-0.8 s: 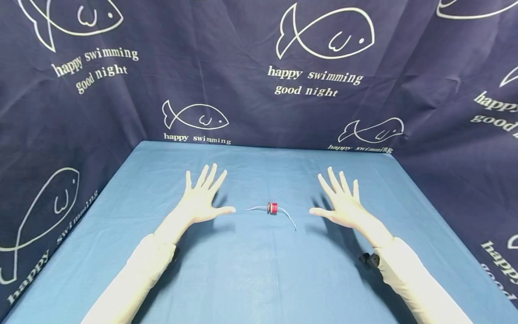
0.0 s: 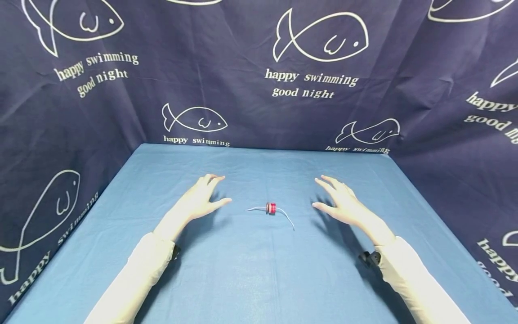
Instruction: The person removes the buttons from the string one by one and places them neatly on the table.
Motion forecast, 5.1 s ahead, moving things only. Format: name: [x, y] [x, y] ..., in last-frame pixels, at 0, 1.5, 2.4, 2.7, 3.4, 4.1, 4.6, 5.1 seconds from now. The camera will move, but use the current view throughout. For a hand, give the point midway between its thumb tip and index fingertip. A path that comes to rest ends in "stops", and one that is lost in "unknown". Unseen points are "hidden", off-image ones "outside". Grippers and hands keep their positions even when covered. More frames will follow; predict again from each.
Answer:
left hand: [232, 189] [235, 191] [248, 198] [248, 199] [252, 204] [255, 205] stops
right hand: [320, 192] [296, 192] [280, 199] [278, 200] [273, 205] [271, 208] stops

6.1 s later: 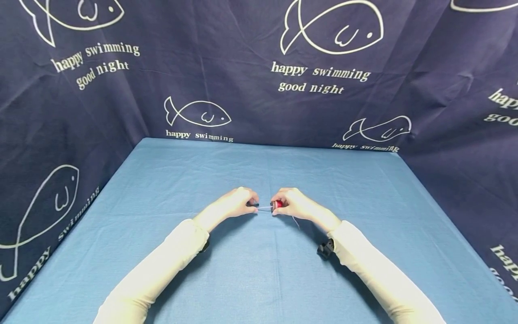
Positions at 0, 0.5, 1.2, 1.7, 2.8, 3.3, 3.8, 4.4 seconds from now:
white string with red buttons: [278, 205] [281, 202] [289, 196] [294, 194] [299, 192] [294, 193] [291, 195] [288, 193]
dark brown button: [272, 206] [275, 203] [281, 197] [287, 194] [291, 192] [287, 194] [283, 196] [280, 192]
light pink button: [274, 205] [277, 203] [285, 196] [290, 194] [294, 192] [290, 193] [286, 195] [283, 193]
left hand: [263, 208] [264, 208] [264, 205] [264, 203] [269, 196] [279, 192] [286, 192] [286, 192]
right hand: [276, 209] [279, 206] [285, 199] [292, 196] [295, 193] [290, 196] [286, 200] [283, 197]

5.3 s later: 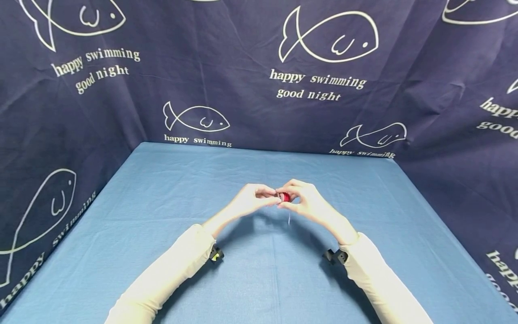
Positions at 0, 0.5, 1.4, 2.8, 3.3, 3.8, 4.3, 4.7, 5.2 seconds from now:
dark brown button: [278, 196] [278, 196] [275, 196] [269, 196] [267, 195] [264, 195] [261, 195] [258, 196] [256, 195]
left hand: [283, 198] [281, 198] [280, 199] [274, 199] [272, 198] [270, 199] [266, 199] [263, 198] [262, 198]

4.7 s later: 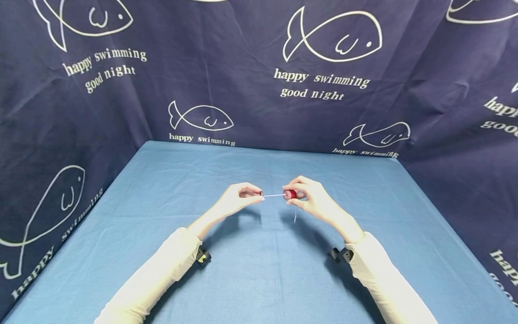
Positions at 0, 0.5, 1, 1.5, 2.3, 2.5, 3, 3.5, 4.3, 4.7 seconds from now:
dark brown button: [261, 193] [260, 193] [257, 193] [252, 191] [243, 192] [241, 192] [239, 197] [237, 202] [235, 209] [234, 209]
left hand: [266, 196] [266, 196] [262, 195] [257, 193] [249, 193] [247, 194] [245, 199] [243, 204] [240, 209] [239, 211]

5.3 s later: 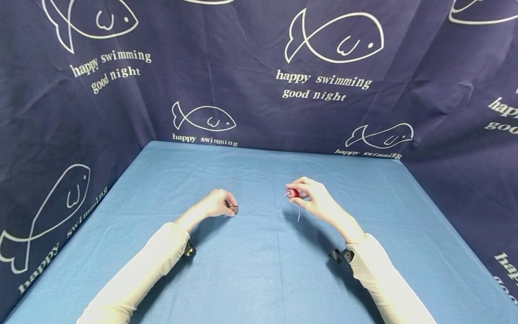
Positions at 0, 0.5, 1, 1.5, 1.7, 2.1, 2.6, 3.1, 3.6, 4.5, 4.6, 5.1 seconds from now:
light pink button: [291, 193] [290, 193] [290, 193] [290, 194] [290, 197] [289, 197] [288, 198] [290, 198] [288, 200] [284, 200] stops
left hand: [240, 212] [241, 207] [247, 202] [257, 200] [259, 200] [264, 201] [275, 202] [277, 202] [279, 201] [288, 204] stops
right hand: [294, 194] [294, 194] [293, 193] [293, 196] [293, 198] [291, 199] [290, 199] [293, 199] [290, 201] stops

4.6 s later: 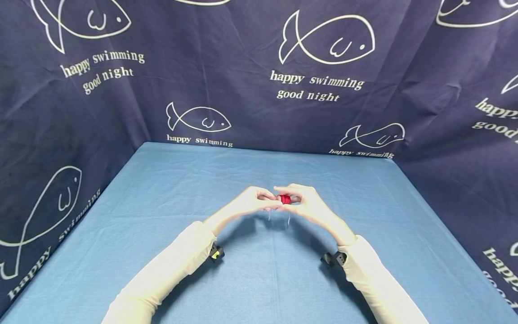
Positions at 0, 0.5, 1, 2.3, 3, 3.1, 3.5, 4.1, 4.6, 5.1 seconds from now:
light pink button: [279, 200] [276, 199] [273, 199] [263, 199] [259, 199] [259, 199] [257, 199] [255, 197] [253, 196] [249, 199]
left hand: [283, 204] [282, 202] [279, 201] [269, 202] [266, 202] [265, 201] [263, 201] [262, 199] [260, 199] [255, 202]

